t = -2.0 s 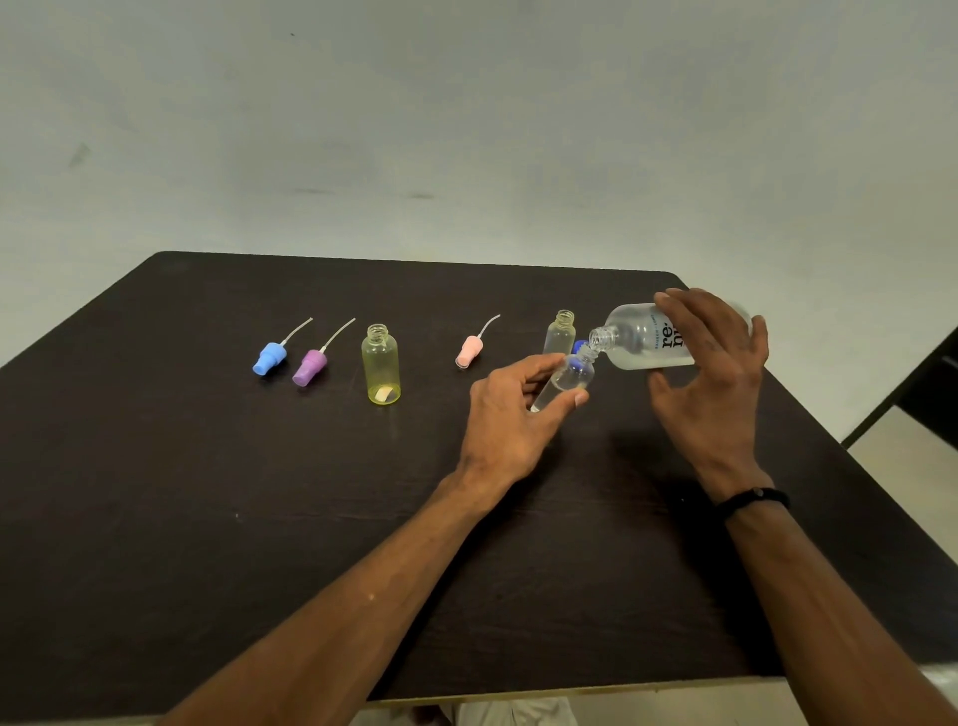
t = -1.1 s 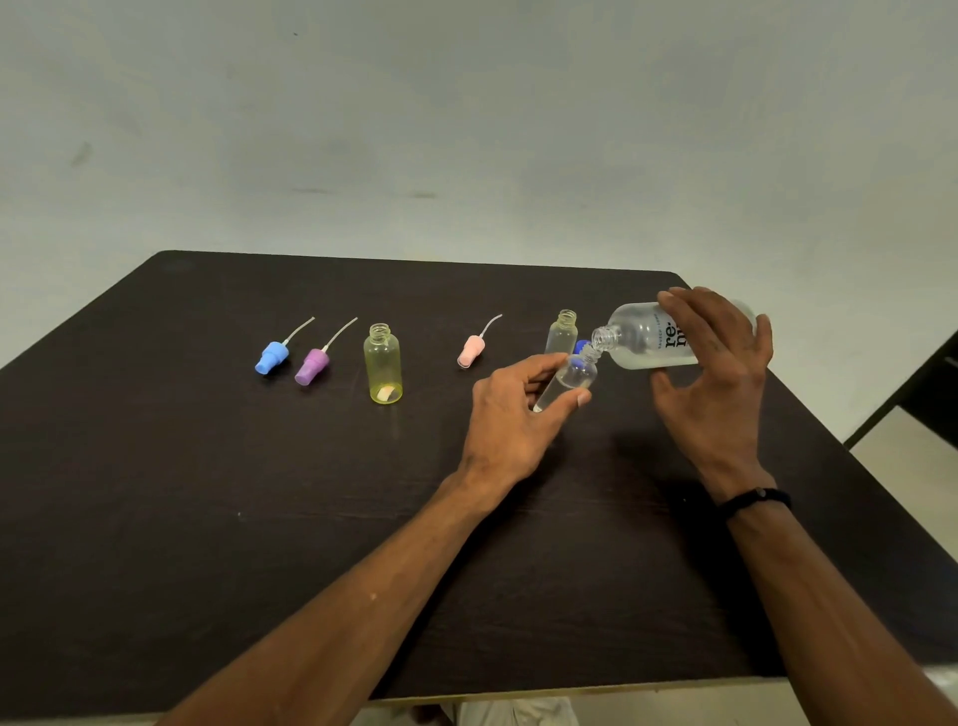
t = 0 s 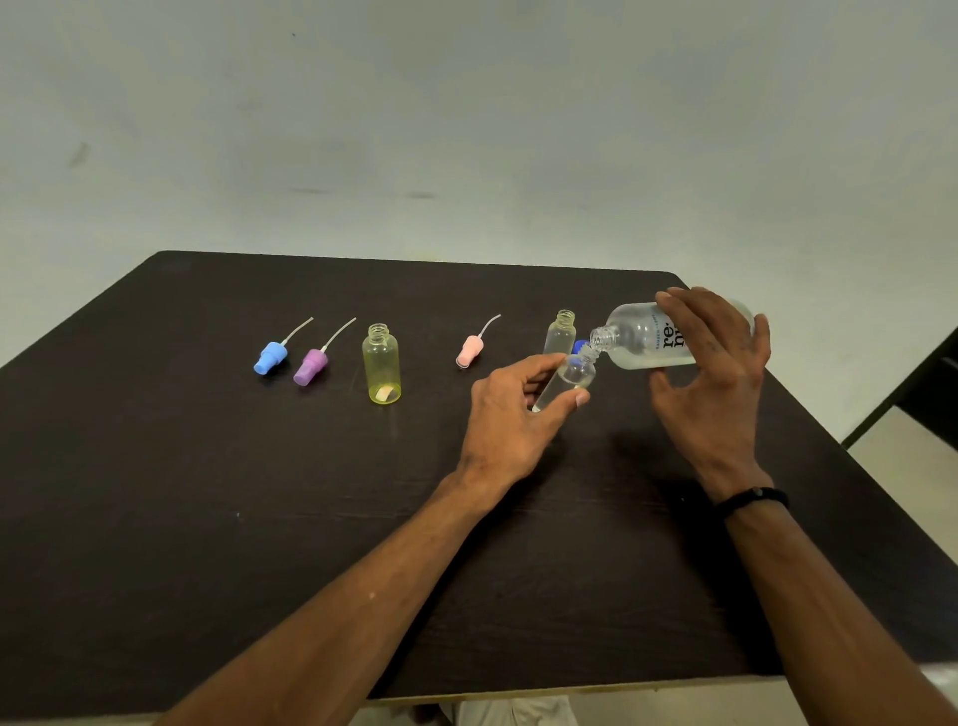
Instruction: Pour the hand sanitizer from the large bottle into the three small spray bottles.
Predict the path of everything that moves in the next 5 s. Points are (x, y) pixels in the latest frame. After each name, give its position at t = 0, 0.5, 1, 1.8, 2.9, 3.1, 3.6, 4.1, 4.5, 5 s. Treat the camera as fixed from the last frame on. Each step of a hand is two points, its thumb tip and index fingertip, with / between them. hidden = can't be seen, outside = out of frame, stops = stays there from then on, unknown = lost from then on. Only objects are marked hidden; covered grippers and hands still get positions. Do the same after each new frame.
large clear hand sanitizer bottle: (671, 334) (672, 334) (672, 333) (671, 333) (673, 332) (673, 332) (651, 342) (640, 344) stops
small clear spray bottle: (567, 380) (569, 380) (568, 380) (569, 381) (568, 381) (569, 381) (565, 371) (545, 353) (517, 348) (520, 343)
left hand: (584, 391)/(568, 350) (583, 392)/(565, 348) (583, 392)/(567, 350) (583, 391)/(564, 349) (583, 392)/(568, 351) (584, 392)/(568, 350) (582, 378)/(564, 342) (557, 361)/(540, 330) (531, 352)/(511, 323) (533, 349)/(508, 317)
right hand: (661, 370)/(669, 296) (660, 369)/(670, 298) (665, 370)/(670, 297) (661, 368)/(669, 297) (664, 370)/(669, 297) (662, 370)/(667, 297) (629, 373)/(659, 305) (611, 370)/(659, 312) stops

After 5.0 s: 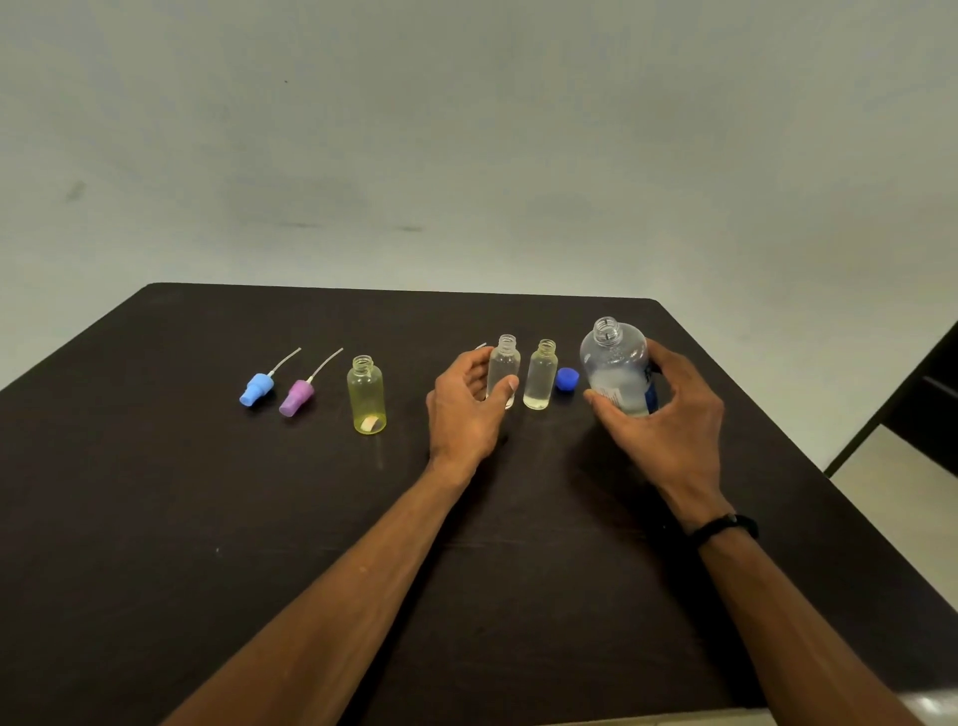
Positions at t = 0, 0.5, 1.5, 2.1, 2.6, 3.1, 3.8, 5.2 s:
large clear hand sanitizer bottle: (617, 371) (618, 369) (632, 369) (633, 364) (631, 365) (632, 366) (634, 364) (639, 361)
small yellow spray bottle: (367, 395) (367, 395) (530, 390) (529, 400) (535, 404) (536, 405) (539, 411) (540, 413)
left hand: (516, 378)/(491, 346) (438, 414)/(421, 399) (544, 403)/(520, 365) (545, 417)/(526, 374) (549, 421)/(527, 379) stops
right hand: (589, 396)/(637, 343) (591, 397)/(637, 343) (610, 391)/(654, 333) (620, 396)/(648, 329) (622, 400)/(637, 329) (625, 401)/(634, 328) (629, 397)/(632, 329) (637, 393)/(631, 328)

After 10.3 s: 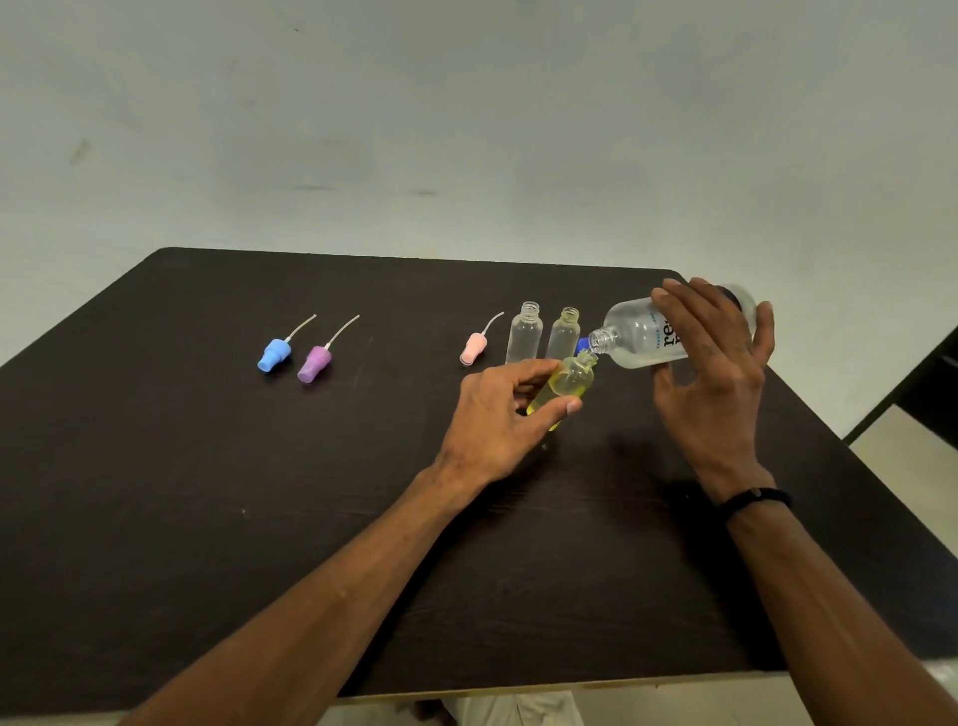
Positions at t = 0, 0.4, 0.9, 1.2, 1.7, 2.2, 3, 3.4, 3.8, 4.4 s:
right hand: (669, 358)/(670, 292) (669, 356)/(670, 292) (669, 356)/(672, 292) (670, 358)/(670, 293) (670, 357)/(669, 294) (671, 356)/(670, 294) (671, 357)/(670, 293) (673, 357)/(669, 295) (668, 357)/(668, 294) (649, 369)/(663, 297)

